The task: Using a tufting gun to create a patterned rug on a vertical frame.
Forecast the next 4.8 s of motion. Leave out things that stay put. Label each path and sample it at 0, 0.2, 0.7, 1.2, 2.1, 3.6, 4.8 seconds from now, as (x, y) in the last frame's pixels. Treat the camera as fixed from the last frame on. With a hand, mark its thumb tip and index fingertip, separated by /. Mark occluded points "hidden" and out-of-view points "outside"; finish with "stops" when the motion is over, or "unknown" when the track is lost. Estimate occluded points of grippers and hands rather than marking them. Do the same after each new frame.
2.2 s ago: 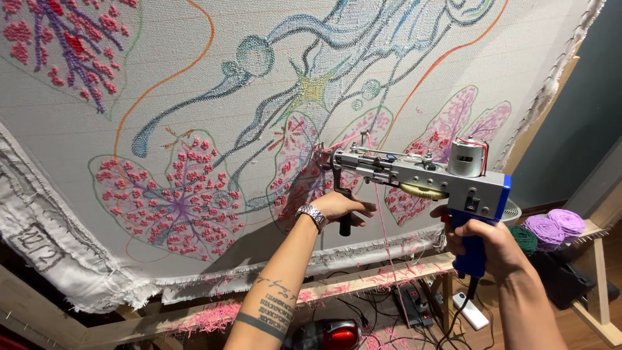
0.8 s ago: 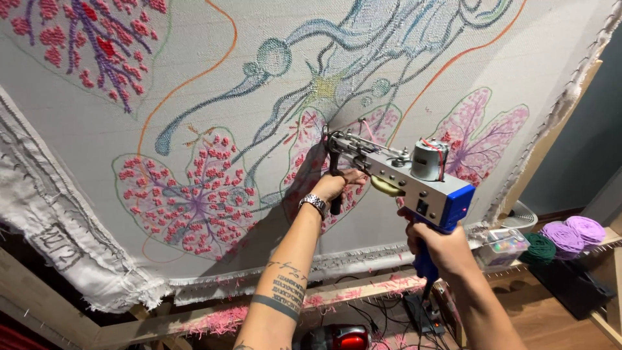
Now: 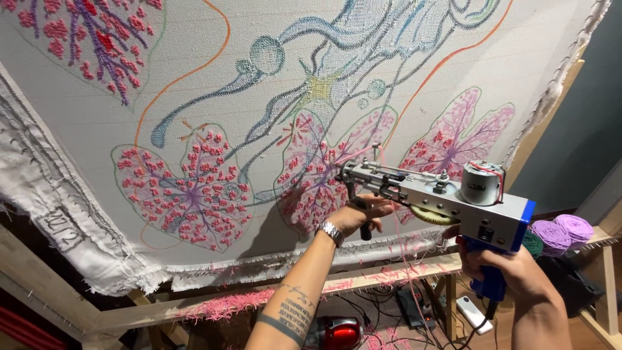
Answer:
silver and blue tufting gun: (447, 202) (436, 199) (387, 182) (221, 157) (208, 233) (384, 197) (428, 197)
pink yarn strand: (406, 251) (393, 258) (360, 255) (378, 265) (297, 92) (321, 263) (361, 240)
left hand: (389, 208)/(394, 206) (380, 213)/(388, 213) (324, 221)/(338, 215) (184, 212)/(198, 206) (164, 273)/(184, 264) (324, 226)/(322, 238) (354, 199)/(351, 210)
right hand: (478, 254)/(465, 241) (475, 248)/(456, 235) (415, 246)/(375, 233) (472, 283)/(476, 292) outside (412, 224)/(396, 229) (437, 240)/(438, 238)

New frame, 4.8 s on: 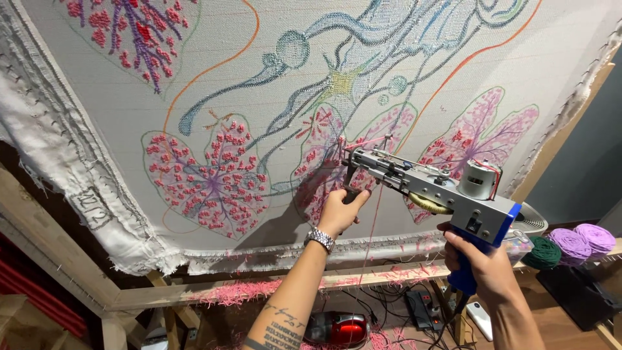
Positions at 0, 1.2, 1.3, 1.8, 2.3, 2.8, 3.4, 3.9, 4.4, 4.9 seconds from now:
silver and blue tufting gun: (442, 194) (419, 186) (407, 183) (389, 182) (399, 178) (445, 194) (445, 198) (436, 189) (401, 177) (403, 176)
pink yarn strand: (371, 233) (367, 227) (365, 224) (352, 219) (357, 217) (376, 224) (378, 230) (373, 227) (361, 219) (360, 218)
left hand: (367, 193)/(363, 204) (354, 176)/(350, 185) (351, 174)/(350, 182) (342, 168)/(339, 180) (346, 163)/(345, 171) (385, 183)/(393, 186) (387, 193)/(390, 195) (382, 191)/(386, 191) (368, 169)/(368, 178) (367, 167)/(370, 171)
right hand: (449, 237)/(450, 236) (420, 225)/(425, 224) (408, 226)/(414, 226) (387, 222)/(393, 217) (394, 215)/(395, 213) (450, 237)/(451, 225) (449, 238)/(452, 233) (438, 228)/(436, 221) (398, 215)/(400, 215) (400, 208)/(404, 209)

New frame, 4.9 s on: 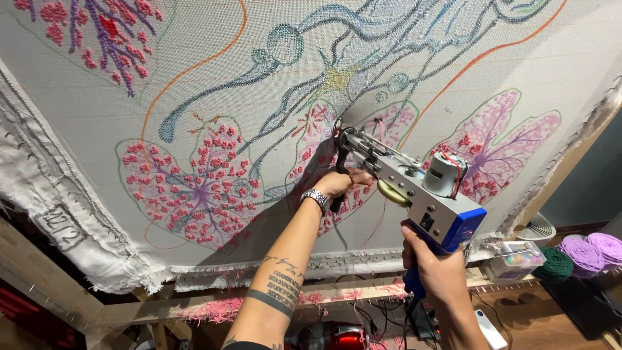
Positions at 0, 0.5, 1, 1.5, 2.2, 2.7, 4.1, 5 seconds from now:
silver and blue tufting gun: (408, 189) (444, 201) (480, 214) (465, 214) (426, 197) (409, 187) (497, 212) (515, 220)
pink yarn strand: (360, 231) (366, 238) (384, 249) (383, 251) (373, 241) (364, 231) (397, 255) (423, 262)
left hand: (368, 175)/(371, 179) (382, 190)/(389, 189) (399, 202)/(404, 206) (396, 213)/(399, 213) (389, 191)/(384, 196) (371, 175)/(371, 177) (402, 199)/(416, 200) (343, 151)/(347, 154)
right hand: (406, 231)/(409, 232) (445, 246)/(448, 243) (483, 269)/(476, 256) (470, 268)/(470, 265) (433, 250)/(435, 242) (412, 234)/(415, 234) (505, 268)/(492, 249) (517, 278)/(495, 260)

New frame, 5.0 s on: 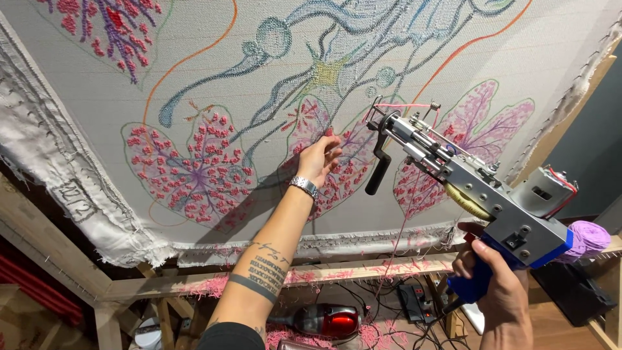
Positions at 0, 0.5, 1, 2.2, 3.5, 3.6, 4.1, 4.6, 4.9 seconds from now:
silver and blue tufting gun: (478, 192) (474, 197) (474, 200) (436, 214) (407, 206) (407, 205) (395, 198) (362, 184) (360, 180)
pink yarn strand: (398, 233) (394, 238) (393, 237) (355, 239) (347, 237) (347, 236) (342, 233) (335, 227) (334, 223)
left hand: (331, 137)/(335, 140) (337, 141)/(331, 144) (330, 137)/(328, 134) (366, 196)/(367, 201) (347, 198)/(342, 200) (344, 196)/(338, 198) (338, 187)/(333, 194) (328, 171)/(324, 178) (327, 168)/(325, 170)
right hand: (478, 243)/(462, 230) (473, 249)/(460, 234) (474, 252)/(460, 237) (447, 263)/(433, 246) (410, 251)/(407, 238) (409, 249)/(406, 237) (397, 240)/(395, 229) (359, 225)/(362, 222) (353, 218)/(353, 214)

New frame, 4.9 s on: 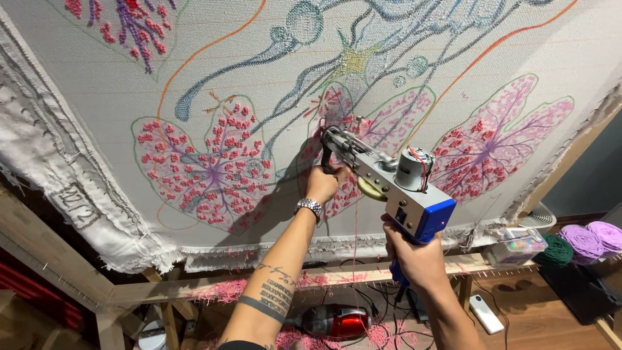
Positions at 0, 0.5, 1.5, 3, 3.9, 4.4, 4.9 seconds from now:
silver and blue tufting gun: (389, 185) (397, 185) (444, 204) (403, 180) (457, 198) (435, 196) (405, 187)
pink yarn strand: (356, 228) (363, 232) (371, 244) (372, 229) (377, 241) (368, 242) (364, 234)
left hand: (349, 170)/(346, 171) (353, 169)/(349, 169) (378, 205)/(381, 207) (364, 170)/(365, 172) (382, 201)/(384, 205) (373, 201)/(378, 203) (368, 179)/(368, 186)
right hand: (387, 229)/(385, 223) (397, 229)/(398, 225) (454, 257)/(447, 241) (404, 225)/(401, 218) (468, 254)/(468, 250) (445, 247)/(435, 231) (409, 231)/(404, 224)

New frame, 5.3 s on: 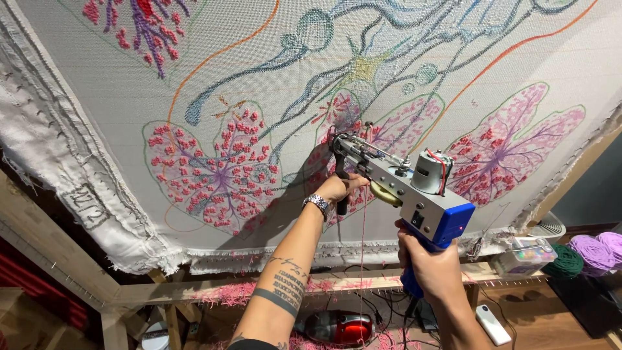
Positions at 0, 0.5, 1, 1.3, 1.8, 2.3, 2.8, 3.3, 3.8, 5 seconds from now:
silver and blue tufting gun: (400, 189) (407, 184) (443, 200) (462, 216) (494, 230) (483, 236) (485, 249) (471, 251) (477, 245) (461, 224)
pink yarn strand: (363, 233) (379, 234) (392, 241) (393, 250) (425, 254) (416, 251) (383, 274) (369, 278) (389, 272) (392, 253)
left hand: (366, 180)/(367, 183) (372, 176)/(372, 178) (382, 198)/(391, 190) (400, 205)/(403, 202) (331, 146)/(343, 153) (386, 219)/(395, 200) (398, 252)/(409, 247) (383, 257)/(379, 250) (392, 243)/(403, 241) (384, 213)/(380, 219)
right hand: (402, 233)/(401, 228) (407, 229)/(402, 223) (450, 252)/(444, 235) (475, 275)/(474, 265) (502, 293)/(492, 276) (495, 298)/(489, 296) (501, 307)/(476, 289) (493, 307)/(473, 296) (492, 301)/(476, 289) (477, 281)/(473, 273)

